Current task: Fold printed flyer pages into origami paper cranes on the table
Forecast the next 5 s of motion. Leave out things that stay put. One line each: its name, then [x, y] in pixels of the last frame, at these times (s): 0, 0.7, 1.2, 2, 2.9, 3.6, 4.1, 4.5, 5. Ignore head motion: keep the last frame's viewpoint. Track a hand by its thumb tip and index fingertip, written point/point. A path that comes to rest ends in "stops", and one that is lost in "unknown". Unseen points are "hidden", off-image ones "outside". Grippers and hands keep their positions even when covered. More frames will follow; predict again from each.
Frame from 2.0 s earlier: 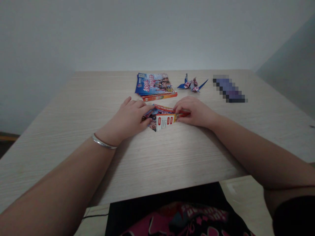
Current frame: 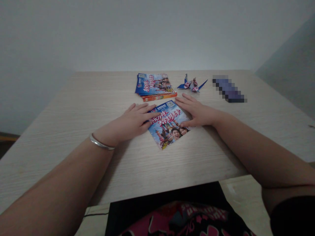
colorful printed square flyer sheet: [166, 122] [167, 120] [164, 113] [164, 110] [166, 110] [161, 114] [159, 111] [156, 111] [153, 111]
left hand: [152, 120]/[160, 114] [154, 128]/[157, 118] [151, 125]/[153, 116] [156, 119]/[151, 121] [149, 117]/[151, 108] [147, 124]/[155, 122] [154, 124]/[151, 128] [149, 119]/[146, 115] [146, 126]/[150, 123]
right hand: [180, 127]/[173, 102] [183, 132]/[170, 112] [180, 116]/[180, 116] [178, 110]/[175, 107] [183, 117]/[179, 107] [172, 130]/[173, 123] [173, 124]/[173, 124] [170, 120]/[165, 121] [167, 120]/[163, 119]

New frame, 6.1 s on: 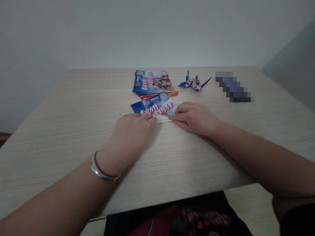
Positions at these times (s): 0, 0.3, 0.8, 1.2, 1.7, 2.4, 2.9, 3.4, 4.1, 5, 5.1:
colorful printed square flyer sheet: [157, 109] [157, 109] [157, 109] [157, 108] [155, 106] stops
left hand: [147, 126]/[152, 123] [147, 126]/[152, 122] [148, 125]/[152, 122] [149, 124]/[152, 122] [158, 125]/[158, 116] [164, 130]/[162, 116] [167, 132]/[164, 118] [167, 131]/[170, 117] [168, 131]/[170, 117] [169, 132]/[172, 117] [169, 132]/[173, 116]
right hand: [172, 120]/[169, 120] [173, 121]/[169, 120] [172, 121]/[170, 120] [172, 120]/[169, 120] [175, 117]/[171, 118] [180, 116]/[176, 116] [181, 116]/[176, 118] [185, 116]/[179, 117] [186, 117]/[179, 119] [183, 119]/[174, 120] [183, 119]/[175, 120]

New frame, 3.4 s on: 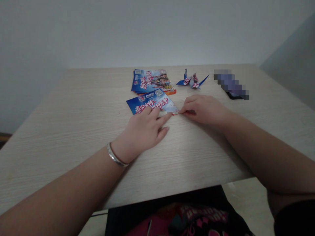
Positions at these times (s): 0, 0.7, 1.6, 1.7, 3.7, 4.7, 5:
colorful printed square flyer sheet: [154, 103] [153, 103] [154, 103] [154, 103] [162, 107] [158, 103] [161, 106]
left hand: [168, 127]/[170, 115] [168, 128]/[170, 114] [170, 128]/[172, 114] [170, 128]/[173, 113] [152, 121]/[149, 120] [162, 119]/[160, 118] [160, 121]/[159, 122]
right hand: [184, 113]/[179, 115] [186, 113]/[178, 116] [183, 115]/[174, 117] [183, 116]/[175, 117] [186, 116]/[182, 117] [174, 115]/[171, 115] [176, 115]/[174, 115]

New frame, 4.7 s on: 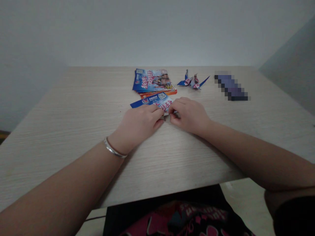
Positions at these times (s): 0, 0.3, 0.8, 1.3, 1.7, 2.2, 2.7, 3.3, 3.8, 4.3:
colorful printed square flyer sheet: [157, 102] [160, 105] [158, 104] [160, 106] [160, 107] [159, 107] [164, 106] [166, 109] [169, 110] [172, 106]
left hand: [161, 119]/[159, 117] [159, 120]/[157, 121] [161, 117]/[157, 120] [154, 116]/[151, 119] [154, 115]/[154, 117] [154, 110]/[153, 112] [160, 118]/[158, 121] [153, 117]/[151, 120] [144, 112]/[143, 114] [163, 121]/[165, 119]
right hand: [172, 114]/[170, 114] [175, 115]/[172, 115] [172, 117]/[172, 117] [181, 114]/[180, 114] [183, 109]/[181, 109] [174, 117]/[173, 117] [172, 122]/[172, 123] [184, 125]/[187, 125] [192, 124]/[197, 123] [176, 128]/[168, 118]

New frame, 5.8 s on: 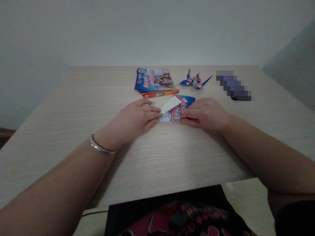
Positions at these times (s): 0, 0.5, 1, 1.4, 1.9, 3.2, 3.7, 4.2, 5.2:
left hand: [159, 120]/[162, 117] [162, 125]/[167, 118] [161, 131]/[165, 118] [162, 131]/[164, 118] [164, 131]/[165, 116] [165, 137]/[168, 118] [165, 137]/[168, 117] [165, 134]/[167, 118] [166, 130]/[167, 119]
right hand: [180, 120]/[182, 120] [177, 111]/[182, 115] [178, 112]/[182, 113] [180, 111]/[183, 113] [180, 110]/[184, 113] [175, 112]/[179, 113] [176, 111]/[179, 113] [177, 112]/[180, 113] [174, 115]/[180, 113]

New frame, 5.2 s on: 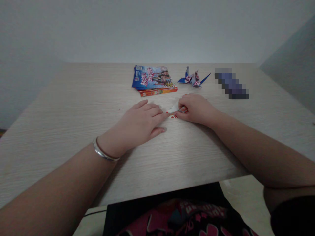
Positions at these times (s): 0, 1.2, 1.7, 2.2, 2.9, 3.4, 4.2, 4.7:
colorful printed square flyer sheet: [175, 109] [174, 110] [173, 105] [174, 104] [174, 104] [174, 104] [177, 103] [177, 104]
right hand: [174, 114]/[180, 111] [175, 112]/[180, 112] [176, 107]/[176, 97] [176, 107]/[178, 99] [176, 106]/[180, 107] [172, 114]/[179, 106] [184, 111]/[197, 109] [189, 101]/[193, 102]

